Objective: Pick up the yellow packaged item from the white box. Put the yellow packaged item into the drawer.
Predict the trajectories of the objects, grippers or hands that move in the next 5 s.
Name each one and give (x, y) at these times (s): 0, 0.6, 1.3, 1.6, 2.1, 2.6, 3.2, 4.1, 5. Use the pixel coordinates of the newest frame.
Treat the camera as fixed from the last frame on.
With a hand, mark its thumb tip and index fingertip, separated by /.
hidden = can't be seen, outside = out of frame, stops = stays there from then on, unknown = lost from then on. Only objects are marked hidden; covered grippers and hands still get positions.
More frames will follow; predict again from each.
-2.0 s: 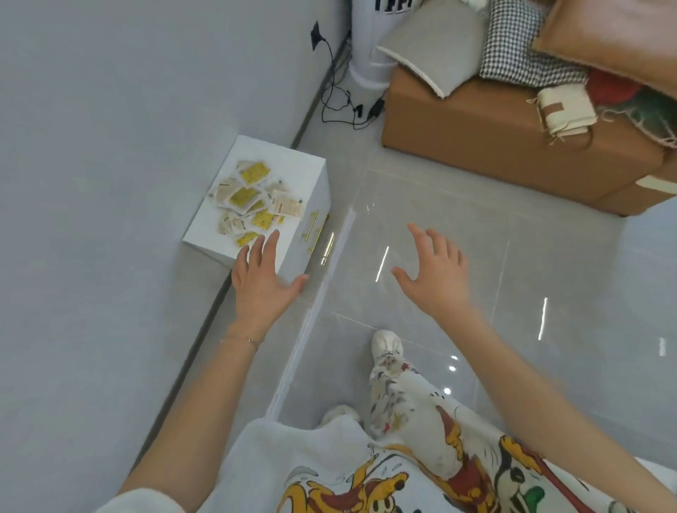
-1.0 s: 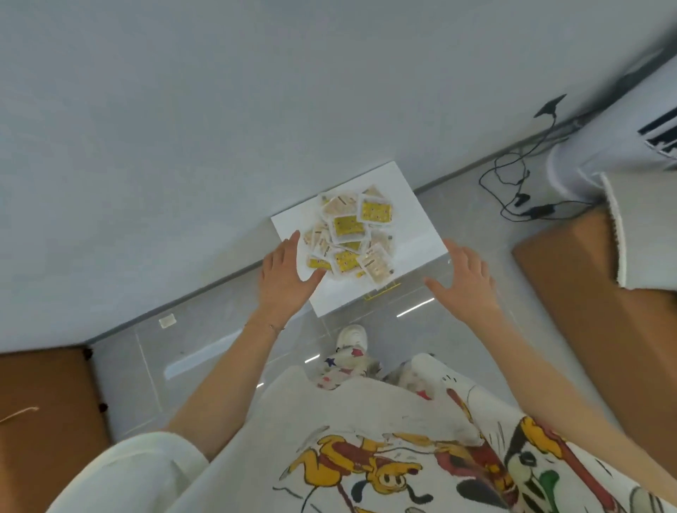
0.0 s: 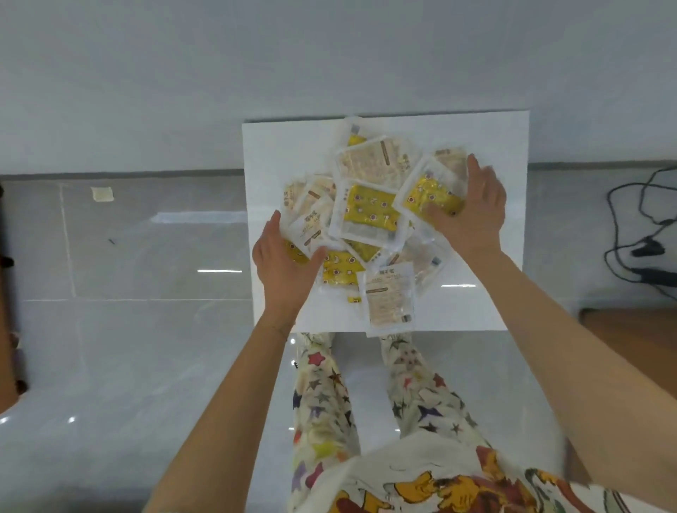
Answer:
bunch of yellow packets, printed back on top: (310, 222) (309, 222) (284, 226) (260, 246) outside hidden hidden outside outside
bunch of yellow packets: (431, 196) (446, 208) (452, 210) (399, 224) (245, 364) outside outside outside outside
left hand: (328, 245)/(276, 216) (298, 246)/(294, 247) (293, 235)/(260, 224) (268, 247)/(247, 235) (67, 418)/(2, 400) outside outside outside outside
right hand: (424, 203)/(473, 161) (444, 206)/(464, 201) (452, 205)/(472, 199) (390, 219)/(419, 190) (208, 362)/(239, 253) outside outside outside outside

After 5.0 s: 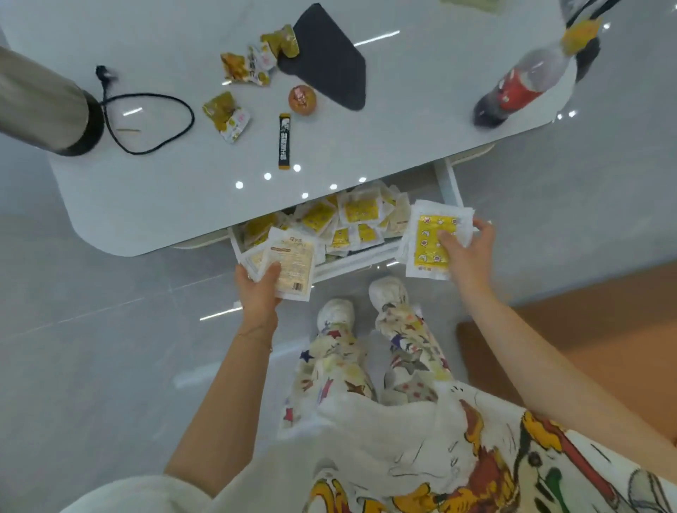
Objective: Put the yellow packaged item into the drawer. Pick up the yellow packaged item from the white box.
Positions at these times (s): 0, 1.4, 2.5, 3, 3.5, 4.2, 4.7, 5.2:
left hand: (279, 265)/(261, 257) (178, 347)/(130, 325) outside outside outside outside outside outside
right hand: (441, 232)/(466, 219) (277, 241)/(239, 168) outside outside outside outside outside outside

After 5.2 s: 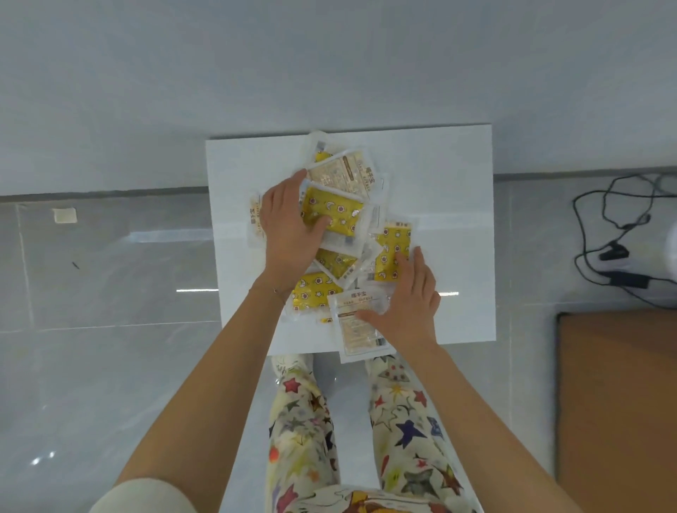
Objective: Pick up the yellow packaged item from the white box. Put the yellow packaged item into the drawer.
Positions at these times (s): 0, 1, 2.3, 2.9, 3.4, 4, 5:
bunch of yellow packets: (332, 212) (253, 240) outside outside outside outside outside
bunch of yellow packets, printed back on top: (361, 324) (428, 239) outside outside outside outside outside
left hand: (326, 217)/(303, 175) (246, 253)/(231, 242) outside outside outside outside outside
right hand: (351, 307)/(401, 252) (430, 226)/(456, 209) outside outside outside outside outside

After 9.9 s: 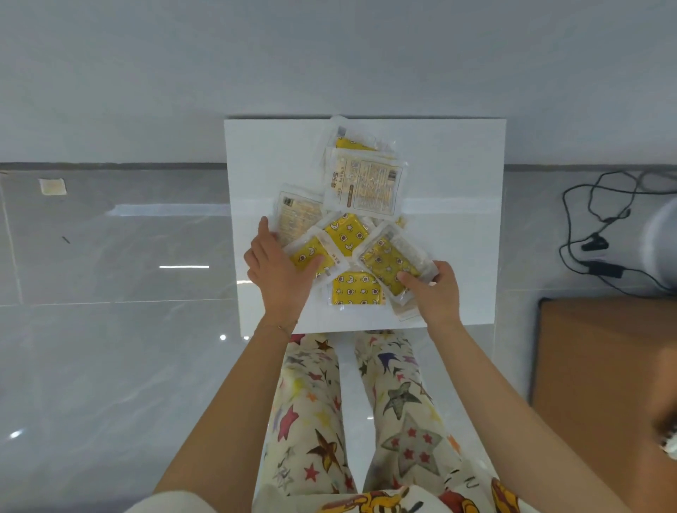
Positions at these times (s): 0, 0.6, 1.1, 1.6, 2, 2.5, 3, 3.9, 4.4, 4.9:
bunch of yellow packets: (310, 252) (253, 265) outside outside outside outside outside outside outside outside
bunch of yellow packets: (392, 262) (394, 232) (95, 397) hidden hidden hidden outside outside outside outside
left hand: (323, 256)/(267, 222) (254, 260)/(235, 257) outside outside outside outside outside outside outside outside
right hand: (400, 272)/(419, 266) (408, 238)/(423, 227) (132, 341)/(95, 149) unknown

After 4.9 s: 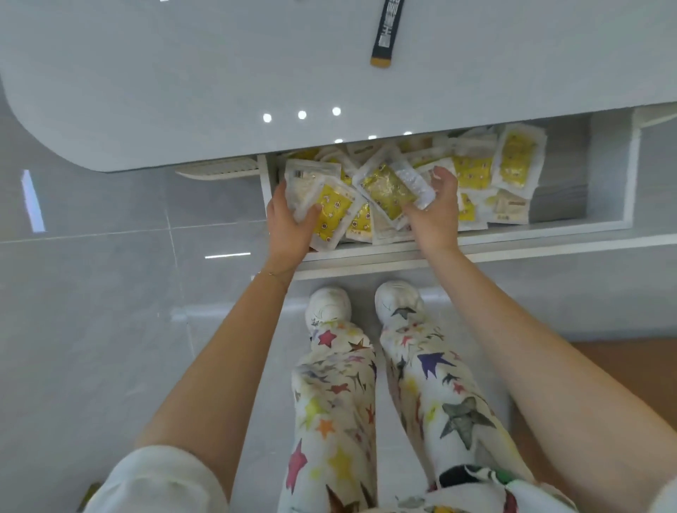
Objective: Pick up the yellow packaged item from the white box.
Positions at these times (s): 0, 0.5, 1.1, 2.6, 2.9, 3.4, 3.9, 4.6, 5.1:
left hand: (322, 203)/(289, 181) (170, 291)/(104, 194) unknown
right hand: (409, 204)/(434, 171) (454, 200)/(500, 4) unknown

